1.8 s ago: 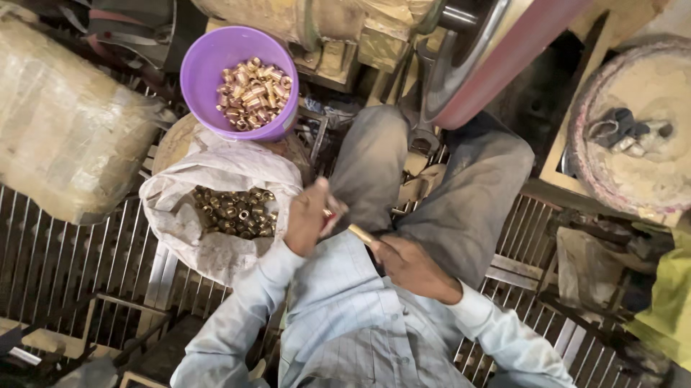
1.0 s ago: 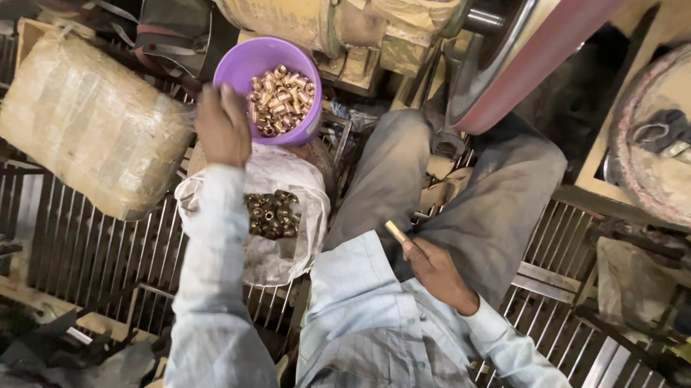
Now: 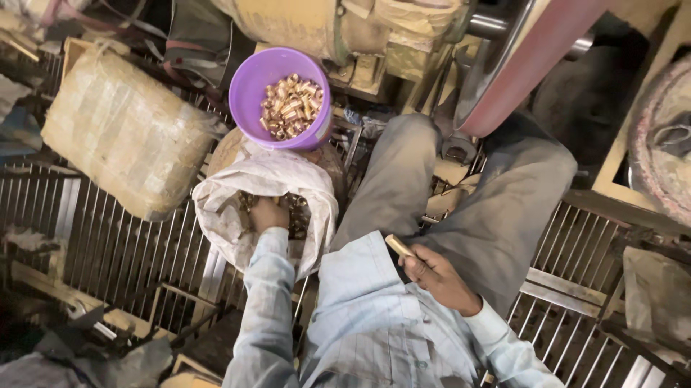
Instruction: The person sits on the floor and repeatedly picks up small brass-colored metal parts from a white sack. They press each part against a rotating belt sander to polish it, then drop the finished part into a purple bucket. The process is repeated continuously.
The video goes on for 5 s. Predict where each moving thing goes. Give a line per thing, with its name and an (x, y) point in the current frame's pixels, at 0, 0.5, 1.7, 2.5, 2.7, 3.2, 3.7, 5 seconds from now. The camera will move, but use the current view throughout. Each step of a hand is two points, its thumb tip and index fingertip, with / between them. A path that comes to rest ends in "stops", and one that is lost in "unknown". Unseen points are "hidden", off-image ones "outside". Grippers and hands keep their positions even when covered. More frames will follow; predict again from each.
tapered brass holding rod: (399, 247) (386, 247) (427, 247) (440, 225) (435, 225) (439, 220) (431, 217) (473, 204)
red and yellow handled pliers: hidden (329, 233) (372, 209) (430, 211) (431, 211) (426, 209) (427, 210) (446, 199)
small brass fitting: hidden (344, 220) (405, 231) (431, 218) (430, 220) (430, 214) (426, 212) (449, 192)
left hand: (284, 195)/(267, 190) (345, 229)/(342, 221) (369, 191)/(373, 185) (433, 194)/(429, 197) (432, 195)/(429, 199) (431, 188)/(427, 189) (428, 189)/(425, 193) (446, 202)/(453, 190)
right hand: (409, 260)/(403, 267) (391, 261)/(393, 243) (423, 258)/(430, 239) (433, 228)/(436, 218) (433, 223)/(432, 225) (432, 224)/(439, 219) (435, 216)/(433, 230) (472, 211)/(480, 197)

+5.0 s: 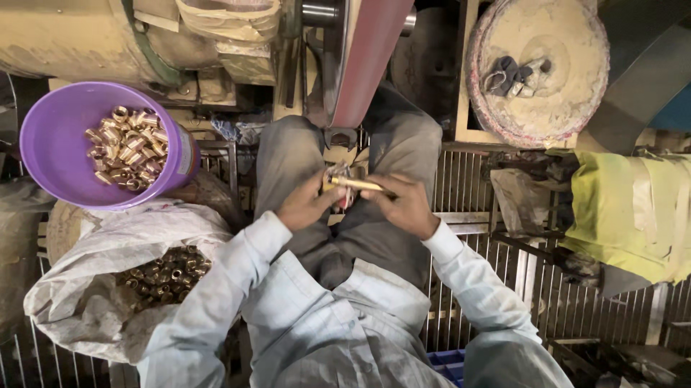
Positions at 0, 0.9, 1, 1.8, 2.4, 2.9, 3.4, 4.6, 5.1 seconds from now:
tapered brass holding rod: (364, 185) (361, 133) (361, 132) (367, 147) (359, 142) (356, 135) stops
red and yellow handled pliers: (339, 188) (337, 147) (337, 147) (337, 155) (336, 148) stops
small brass fitting: (339, 181) (339, 131) (339, 131) (341, 144) (337, 139) (338, 133) (337, 134) (342, 133) (343, 132)
left hand: (341, 192)/(343, 176) (343, 137)/(350, 139) (343, 136)/(349, 138) (345, 151)/(347, 142) (343, 145)/(349, 143) (343, 138)/(348, 138) (342, 139)/(346, 139) (347, 139)/(355, 138) (348, 138)/(352, 137)
right hand: (365, 193)/(367, 176) (359, 134)/(360, 126) (359, 133)/(361, 126) (368, 138)/(369, 155) (362, 146)/(361, 133) (358, 137)/(359, 130) (358, 134)/(362, 140) (362, 139)/(362, 125) (362, 134)/(362, 126)

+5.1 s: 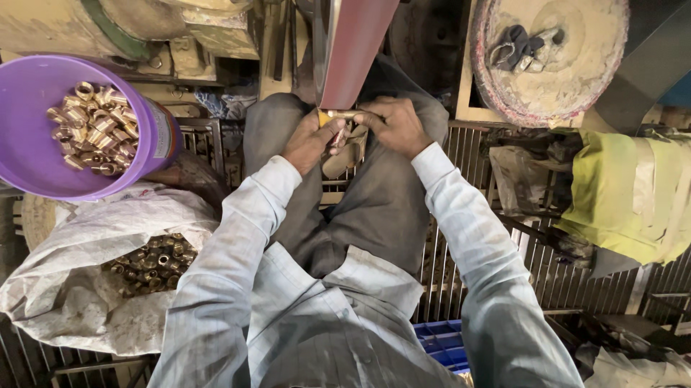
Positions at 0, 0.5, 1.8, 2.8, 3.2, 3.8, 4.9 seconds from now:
tapered brass holding rod: (352, 114) (350, 115) (353, 116) (352, 115) (349, 116) (365, 136) (356, 118)
small brass fitting: (336, 113) (336, 114) (332, 114) (337, 114) (335, 116) (336, 133) (330, 117)
left hand: (342, 120)/(345, 119) (341, 119)/(346, 118) (342, 124)/(352, 124) (342, 121)/(348, 118) (340, 121)/(348, 116) (341, 143)/(347, 127) (339, 123)/(346, 122)
right hand: (357, 116)/(357, 107) (356, 113)/(360, 120) (361, 123)/(357, 105) (357, 116)/(356, 115) (353, 112)/(362, 122) (364, 146)/(364, 127) (357, 105)/(367, 127)

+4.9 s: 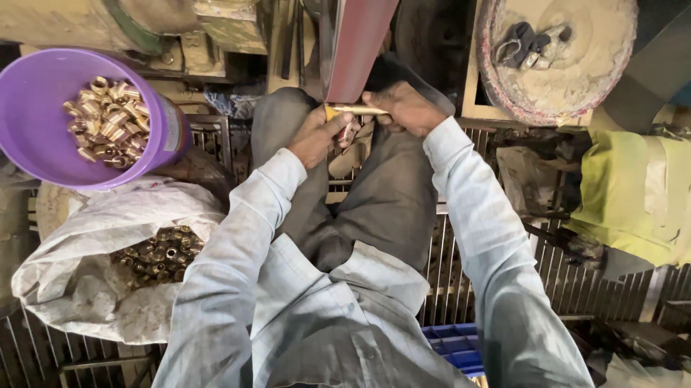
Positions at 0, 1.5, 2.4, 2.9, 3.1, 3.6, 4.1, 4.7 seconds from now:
tapered brass holding rod: (365, 110) (320, 219) (342, 207) (336, 200) (338, 206) (341, 214) (366, 217) (356, 233)
red and yellow handled pliers: (341, 126) (278, 212) hidden hidden (189, 230) (280, 252) (320, 247) (321, 235)
small brass fitting: (339, 108) hidden hidden hidden hidden (308, 245) (345, 239) (340, 228)
left hand: (348, 114)/(355, 114) (262, 186)/(283, 205) (186, 217)/(188, 226) (202, 225)/(190, 215) (198, 227)/(184, 218) (306, 257)/(303, 234) (343, 251)/(345, 225) (333, 237)/(336, 217)
right hand: (366, 97)/(375, 119) (331, 235)/(341, 225) (348, 218)/(353, 228) (341, 213)/(350, 220) (344, 218)/(342, 215) (334, 239)/(329, 216) (349, 240)/(352, 218) (358, 243)/(359, 224)

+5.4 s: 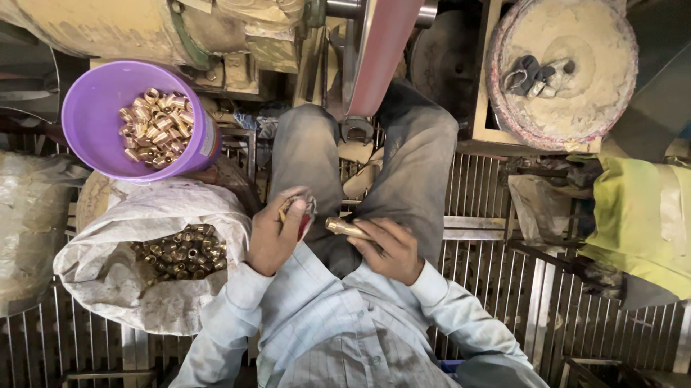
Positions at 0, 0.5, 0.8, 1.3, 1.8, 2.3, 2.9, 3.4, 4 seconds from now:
tapered brass holding rod: (357, 232) (352, 219) (351, 217) (361, 220) (348, 218) (373, 220) (370, 218) (375, 149) (372, 121)
red and yellow handled pliers: (301, 216) (341, 209) (344, 207) (346, 208) (344, 205) (333, 204) (346, 215) (353, 155) (355, 132)
small brass fitting: (335, 225) (344, 216) (345, 215) (348, 213) (343, 213) (348, 209) (345, 212) (355, 147) (354, 119)
left hand: (302, 202)/(303, 188) (341, 198)/(338, 201) (343, 198)/(340, 200) (342, 194)/(339, 201) (339, 192)/(340, 196) (320, 184)/(335, 186) (347, 222)/(349, 206) (359, 153)/(364, 148) (362, 123)/(374, 127)
right hand: (351, 240)/(359, 221) (349, 228)/(348, 215) (352, 219)/(347, 226) (357, 226)/(358, 210) (353, 221)/(349, 230) (364, 227)/(367, 211) (368, 229)/(370, 211) (375, 156)/(378, 142) (372, 126)/(374, 113)

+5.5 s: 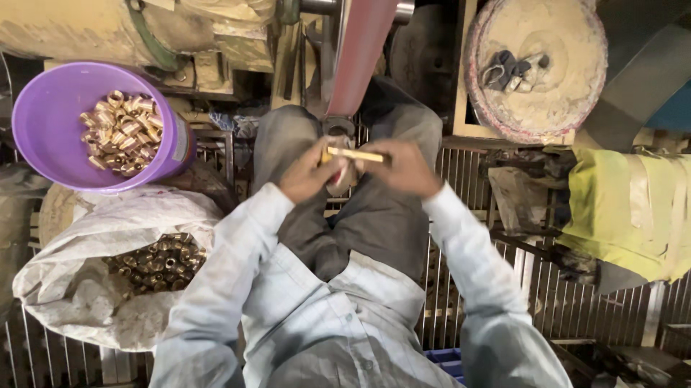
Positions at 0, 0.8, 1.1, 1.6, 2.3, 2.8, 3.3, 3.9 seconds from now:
tapered brass holding rod: (365, 156) (365, 227) (359, 232) (344, 226) (339, 229) (353, 243) (332, 234) (275, 192)
red and yellow handled pliers: (335, 161) (338, 218) (339, 220) (327, 225) (328, 216) (336, 217) (314, 214) (242, 201)
small brass fitting: (338, 151) (338, 222) (338, 228) (326, 217) (328, 222) (333, 227) (314, 222) (240, 193)
left hand: (343, 159)/(347, 146) (348, 236)/(349, 210) (346, 240)/(351, 216) (320, 206)/(337, 215) (317, 198)/(333, 210) (322, 202)/(343, 215) (301, 201)/(315, 207) (221, 187)/(243, 178)
right hand: (360, 164)/(360, 155) (363, 242)/(363, 221) (370, 230)/(365, 244) (348, 238)/(354, 219) (347, 242)/(351, 238) (359, 222)/(346, 248) (329, 240)/(325, 226) (258, 197)/(285, 168)

